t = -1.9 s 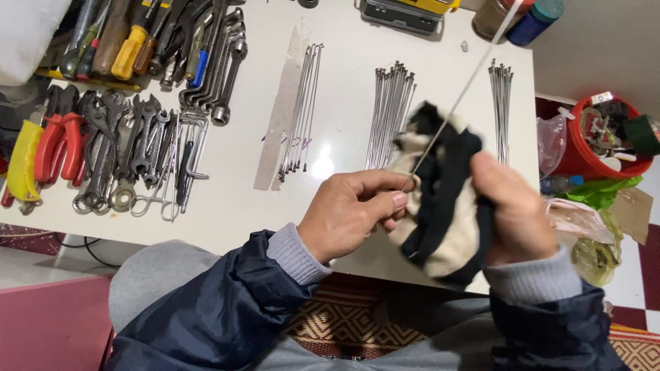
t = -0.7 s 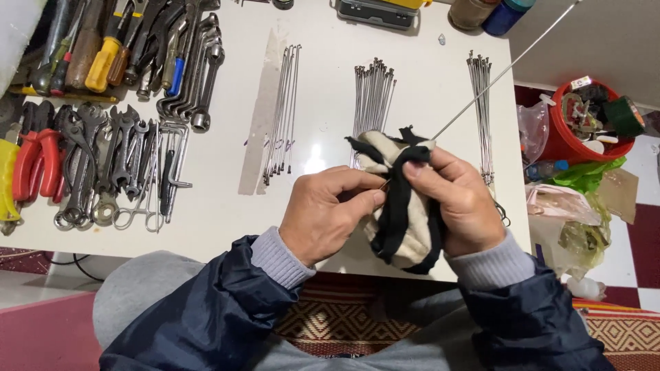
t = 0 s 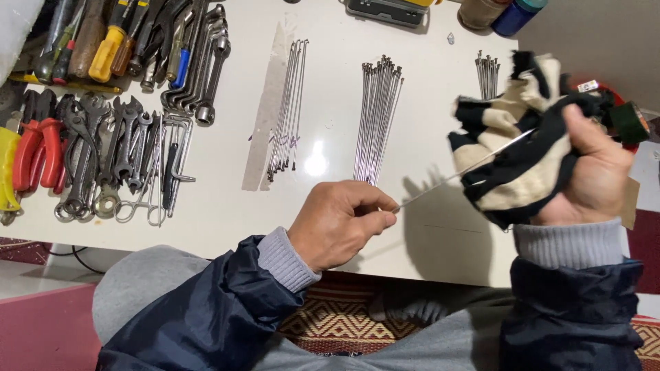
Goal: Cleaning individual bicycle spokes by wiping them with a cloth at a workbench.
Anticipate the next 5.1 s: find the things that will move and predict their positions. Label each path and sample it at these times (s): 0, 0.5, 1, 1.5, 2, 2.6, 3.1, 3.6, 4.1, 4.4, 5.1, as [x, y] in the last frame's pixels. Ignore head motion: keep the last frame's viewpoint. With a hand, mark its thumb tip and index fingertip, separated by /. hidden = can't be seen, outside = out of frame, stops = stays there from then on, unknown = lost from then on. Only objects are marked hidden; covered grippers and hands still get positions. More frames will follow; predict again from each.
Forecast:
black and cream striped cloth: [516, 144] [413, 191] [516, 138] [401, 195] [535, 136] [411, 195] [523, 140] [419, 189] [519, 143] [418, 192] [508, 147]
silver bicycle spoke: [497, 149] [483, 112] [493, 147] [473, 115] [502, 152] [486, 103] [496, 156] [495, 95] [500, 155] [483, 102] [487, 162]
left hand: [392, 215]/[396, 214] [390, 191]/[393, 182] [387, 212]/[392, 211] [384, 194]/[385, 193] [402, 226]/[403, 221] [388, 196]/[385, 199] [397, 222]/[394, 231] [392, 200]/[393, 204] [398, 226]/[407, 221] [398, 210]/[404, 205] [384, 245]/[389, 246]
right hand: [567, 104]/[522, 81] [424, 159]/[432, 145] [563, 102]/[555, 77] [409, 171]/[414, 159] [582, 97]/[577, 76] [413, 176]/[416, 154] [565, 103]/[553, 68] [426, 174]/[436, 142] [564, 112]/[557, 81] [428, 175]/[440, 151] [552, 115]/[563, 114]

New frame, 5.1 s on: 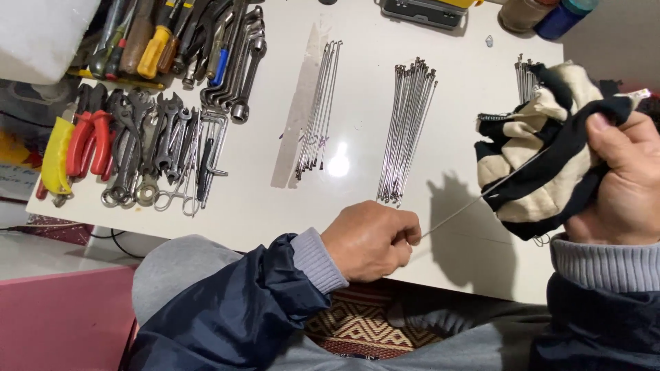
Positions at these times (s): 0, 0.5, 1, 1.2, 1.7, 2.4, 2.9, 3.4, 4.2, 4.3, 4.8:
black and cream striped cloth: [544, 153] [516, 181] [526, 181] [488, 187] [480, 200] [465, 217] [516, 168] [534, 170] stops
silver bicycle spoke: [521, 167] [540, 152] [384, 140] [385, 151] [373, 145] [365, 158] [322, 105] hidden hidden hidden hidden
left hand: [406, 246]/[411, 247] [391, 179]/[395, 177] [322, 136]/[346, 140] [329, 143]/[356, 143] [346, 133]/[350, 129] [323, 141]/[338, 145] [320, 121]/[322, 120] [312, 127]/[315, 130] [389, 173]/[370, 185] [389, 174]/[367, 189] [378, 175]/[368, 184]
right hand: [596, 120]/[608, 120] [537, 153]/[556, 143] [528, 158]/[534, 140] [498, 176]/[486, 148] [488, 197]/[482, 173] [468, 207]/[464, 189] [548, 145]/[564, 129] [572, 146]/[591, 130] [571, 147]/[588, 128] [572, 149]/[590, 130] [567, 146]/[583, 129]

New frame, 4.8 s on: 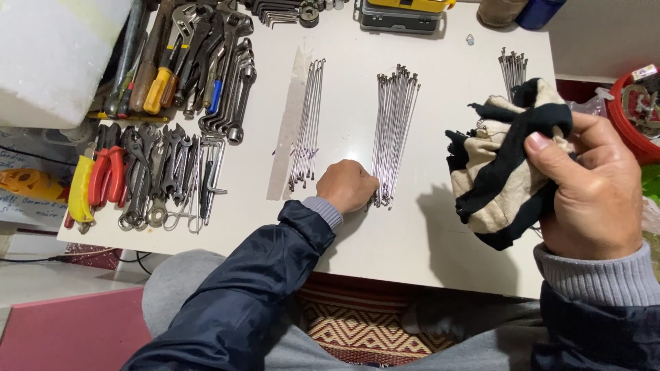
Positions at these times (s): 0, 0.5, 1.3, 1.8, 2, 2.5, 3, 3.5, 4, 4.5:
black and cream striped cloth: [505, 165] [520, 154] [445, 191] [490, 161] [438, 190] [492, 158] [429, 197] [507, 154] [419, 204] [505, 155]
silver bicycle spoke: hidden [383, 126] [473, 138] [472, 171] [471, 138] [479, 167] [470, 122] [488, 164] [466, 123] [484, 167]
left hand: [368, 182]/[357, 192] [384, 173]/[384, 173] [414, 215]/[419, 212] [401, 232]/[400, 232] [394, 218]/[392, 217] [407, 237]/[407, 242] [399, 216]/[404, 214] [409, 234]/[420, 235] [395, 210]/[387, 212] [405, 240]/[415, 241]
right hand: [531, 135]/[546, 117] [557, 122]/[550, 120] [452, 160]/[446, 141] [516, 127]/[512, 117] [453, 160]/[451, 146] [521, 121]/[514, 101] [441, 165]/[433, 152] [540, 113]/[521, 91] [423, 178]/[426, 174] [540, 113]/[515, 103]

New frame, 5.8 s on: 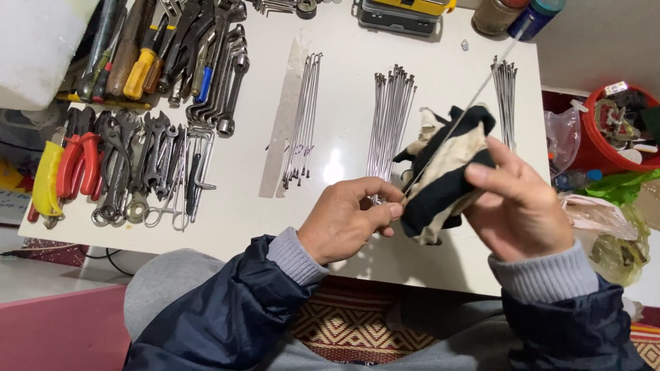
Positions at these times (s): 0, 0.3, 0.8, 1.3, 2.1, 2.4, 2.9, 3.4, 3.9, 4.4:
black and cream striped cloth: [443, 173] [426, 176] [419, 189] [503, 140] [505, 140] [474, 152] [480, 153] [444, 176] [518, 143] [426, 186]
silver bicycle spoke: [464, 111] [458, 103] [494, 131] [493, 163] [492, 161] [484, 148] [494, 143] [482, 138] [500, 162] [478, 124]
left hand: [402, 209]/[404, 207] [400, 200]/[401, 199] [411, 207]/[416, 210] [402, 226]/[400, 230] [408, 231]/[403, 233] [406, 219]/[403, 223] [409, 227]/[421, 224] [404, 213]/[405, 208] [415, 237]/[415, 234] [391, 213]/[408, 208]
right hand: [469, 175]/[452, 131] [426, 212]/[430, 135] [420, 198]/[431, 145] [523, 129]/[567, 159] [526, 122]/[527, 111] [492, 133]/[490, 110] [502, 136]/[507, 133] [452, 162]/[458, 142] [546, 123]/[545, 107] [431, 174]/[430, 148]

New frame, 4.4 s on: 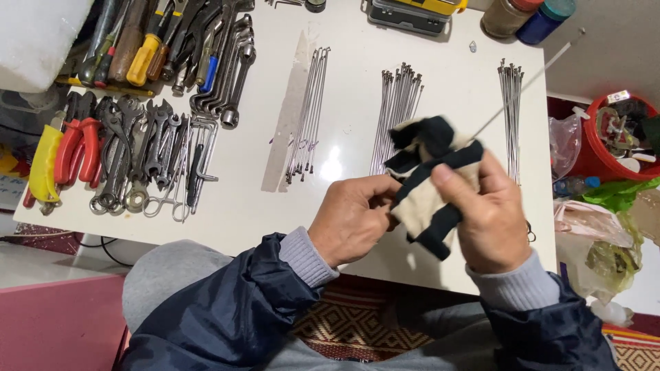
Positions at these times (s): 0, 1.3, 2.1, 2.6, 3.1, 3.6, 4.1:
black and cream striped cloth: [433, 183] [471, 170] [439, 188] [522, 149] [426, 198] [403, 232] [418, 201]
silver bicycle spoke: [489, 124] [499, 141] [492, 121] [504, 164] [476, 124] [392, 153] hidden
left hand: [396, 210]/[414, 205] [417, 222]/[426, 222] [409, 212]/[415, 211] [418, 237]/[413, 236] [400, 203]/[405, 197] [394, 166]/[398, 163] [399, 174]/[420, 190]
right hand: [439, 172]/[438, 146] [486, 156]/[493, 131] [450, 173]/[451, 141] [550, 134]/[562, 111] [433, 181]/[430, 155] [402, 221]/[392, 185] [416, 198]/[415, 170]

